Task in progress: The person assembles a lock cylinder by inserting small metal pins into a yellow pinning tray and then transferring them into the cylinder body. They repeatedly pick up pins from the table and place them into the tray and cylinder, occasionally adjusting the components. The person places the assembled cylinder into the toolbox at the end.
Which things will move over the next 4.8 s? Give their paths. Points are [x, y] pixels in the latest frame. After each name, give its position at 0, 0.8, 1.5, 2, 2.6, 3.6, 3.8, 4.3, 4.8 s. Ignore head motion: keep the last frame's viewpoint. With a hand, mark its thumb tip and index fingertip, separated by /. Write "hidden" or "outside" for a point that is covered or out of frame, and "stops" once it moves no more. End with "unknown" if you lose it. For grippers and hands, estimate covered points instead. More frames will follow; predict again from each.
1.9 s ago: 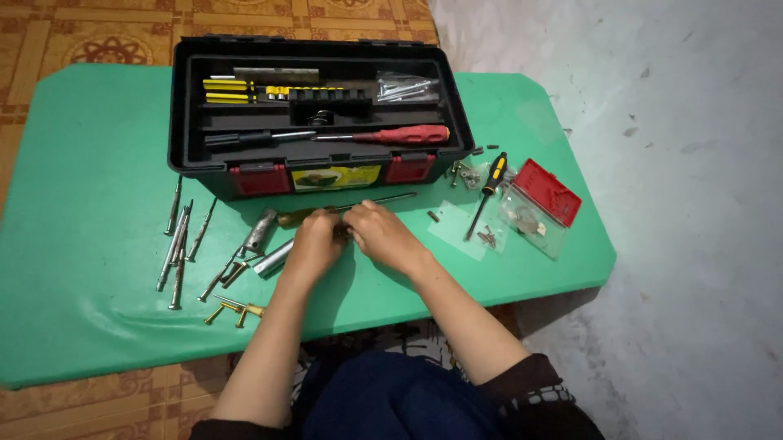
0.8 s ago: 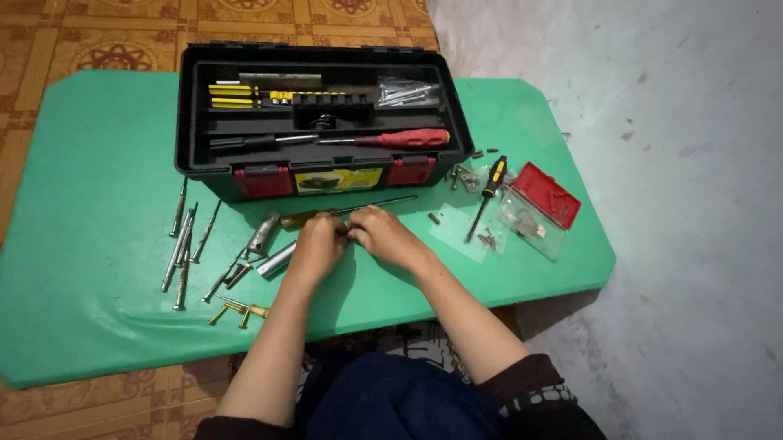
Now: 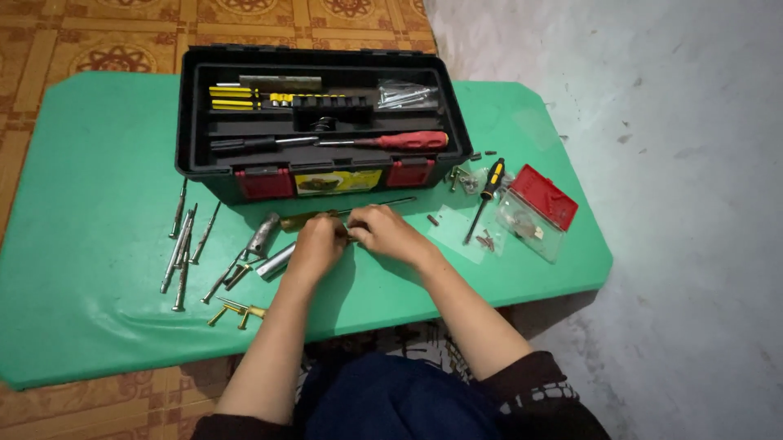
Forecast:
yellow bit holder strip (pinning tray): [347, 232] [344, 232] [352, 232] [363, 238] [397, 229] [391, 232] [382, 233] stops
left hand: [337, 244]/[344, 238] [335, 245]/[342, 235] [339, 242]/[349, 238] [345, 244]/[352, 238] [373, 235]/[378, 235] [371, 238]/[375, 237] [358, 239]/[366, 238] [368, 240]/[370, 231] [364, 239]/[367, 236]
right hand: [351, 237]/[350, 235] [354, 241]/[350, 234] [362, 239]/[355, 233] [375, 237]/[369, 231] [483, 169]/[479, 163] [473, 174]/[472, 169] [457, 190]/[460, 181] [383, 229]/[382, 223] [390, 244]/[387, 229]

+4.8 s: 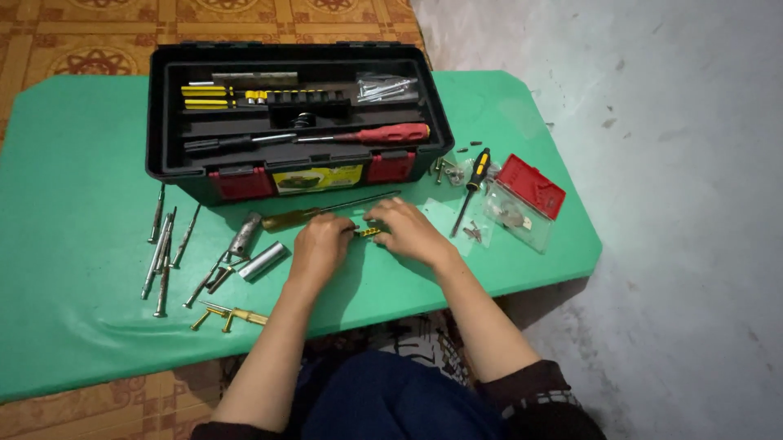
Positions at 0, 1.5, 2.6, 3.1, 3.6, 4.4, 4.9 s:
yellow bit holder strip (pinning tray): [362, 232] [349, 233] [355, 233] [347, 230] [353, 229] stops
left hand: [349, 237]/[351, 234] [343, 239]/[344, 233] [348, 241]/[350, 238] [346, 242]/[347, 216] [348, 244]/[348, 238] stops
right hand: [373, 241]/[370, 226] [353, 241]/[353, 240] [359, 237]/[358, 235] [350, 235]/[350, 233] [357, 230]/[361, 230] [358, 230]/[354, 221] [358, 236]/[357, 233]

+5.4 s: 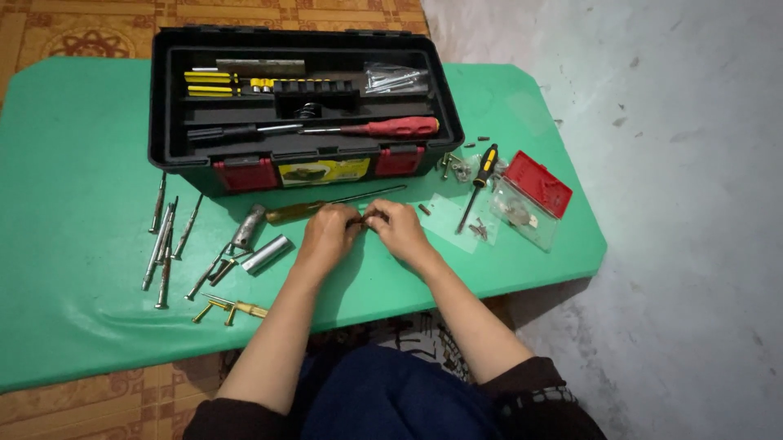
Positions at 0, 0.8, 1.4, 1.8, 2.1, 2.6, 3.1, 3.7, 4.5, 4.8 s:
yellow bit holder strip (pinning tray): [361, 222] [364, 223] [364, 222] [365, 222] [368, 222] [366, 221] [363, 222] [351, 225] [342, 224] [342, 225]
left hand: [358, 229]/[360, 227] [359, 229]/[361, 227] [358, 227]/[361, 224] [360, 228]/[361, 227] [358, 227]/[359, 226] [359, 229]/[360, 227] [358, 227]/[359, 226] [336, 233]/[341, 220] stops
right hand: [366, 221]/[363, 219] [368, 226]/[363, 218] [369, 220]/[366, 215] [372, 212]/[372, 212] [383, 223]/[379, 219] [369, 213]/[372, 213] [371, 223]/[372, 223] [379, 226]/[375, 218] [352, 227]/[349, 222] [351, 225]/[353, 222]

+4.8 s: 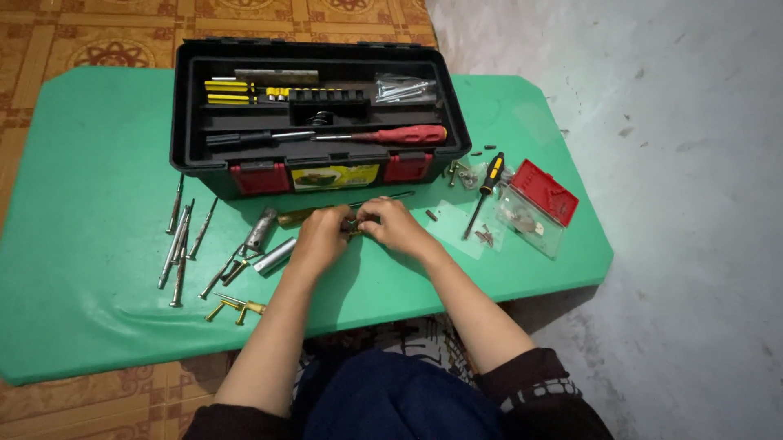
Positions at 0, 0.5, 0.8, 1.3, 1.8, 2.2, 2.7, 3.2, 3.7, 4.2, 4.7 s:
small dark metal bit: [489, 148] [489, 148] [489, 148] [489, 148] [489, 148] [489, 148] [489, 148] [490, 146] [486, 148] [488, 151] [456, 192]
left hand: [343, 235]/[351, 224] [341, 235]/[348, 224] [343, 236]/[349, 227] [343, 233]/[348, 227] [347, 234]/[353, 230] [356, 229]/[359, 224] [423, 215]/[422, 212] [476, 161]/[475, 164] [470, 169]/[471, 173] [471, 182]/[476, 179] [427, 210]/[432, 210]
right hand: [359, 228]/[360, 226] [361, 233]/[360, 231] [362, 230]/[359, 228] [360, 228]/[359, 229] [373, 233]/[365, 221] [391, 230]/[381, 217] [483, 181]/[477, 177] [494, 153]/[491, 151] [488, 154]/[486, 147] [486, 156]/[487, 154] [452, 197]/[453, 193]

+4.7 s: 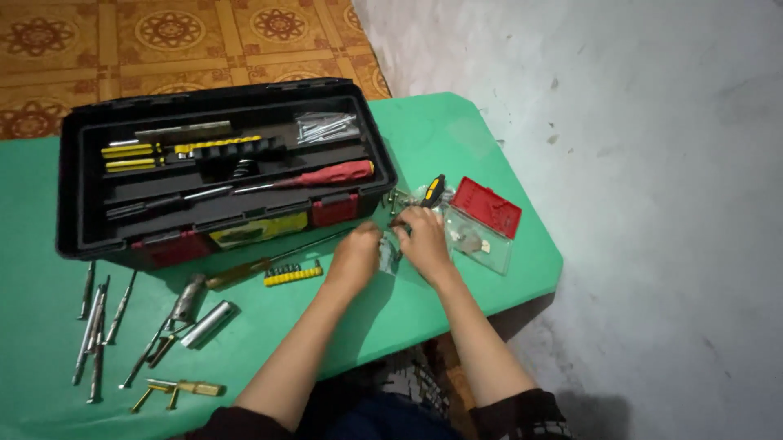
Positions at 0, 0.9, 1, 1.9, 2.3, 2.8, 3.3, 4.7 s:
yellow bit holder strip (pinning tray): [292, 276] [292, 276] [294, 276] [304, 277] [298, 277] [296, 277] [298, 276] [309, 274]
small dark metal bit: [398, 225] [352, 262] [340, 268] hidden hidden hidden [355, 268] [355, 268]
left hand: [371, 248]/[376, 247] [316, 278]/[328, 276] [306, 273]/[314, 276] [289, 283]/[296, 269] [290, 287]/[293, 275] [285, 287]/[291, 278] [286, 287]/[293, 281] [295, 272]/[299, 280]
right hand: [395, 231]/[395, 226] [353, 268]/[350, 264] [348, 271]/[343, 268] [321, 269]/[315, 263] [304, 276]/[302, 272] [300, 279]/[296, 275] [303, 279]/[303, 279] [316, 276]/[315, 277]

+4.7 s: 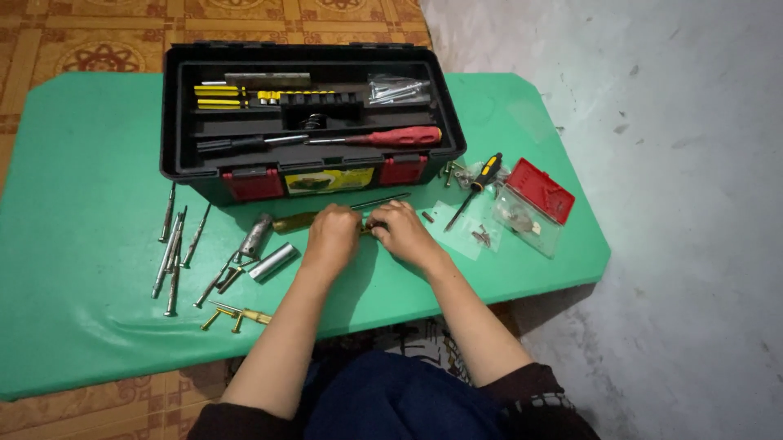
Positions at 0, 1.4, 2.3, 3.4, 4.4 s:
right hand: [373, 231]/[372, 232] [420, 215]/[419, 213] [415, 220]/[415, 216] [370, 230]/[370, 230] [369, 225]/[369, 223]

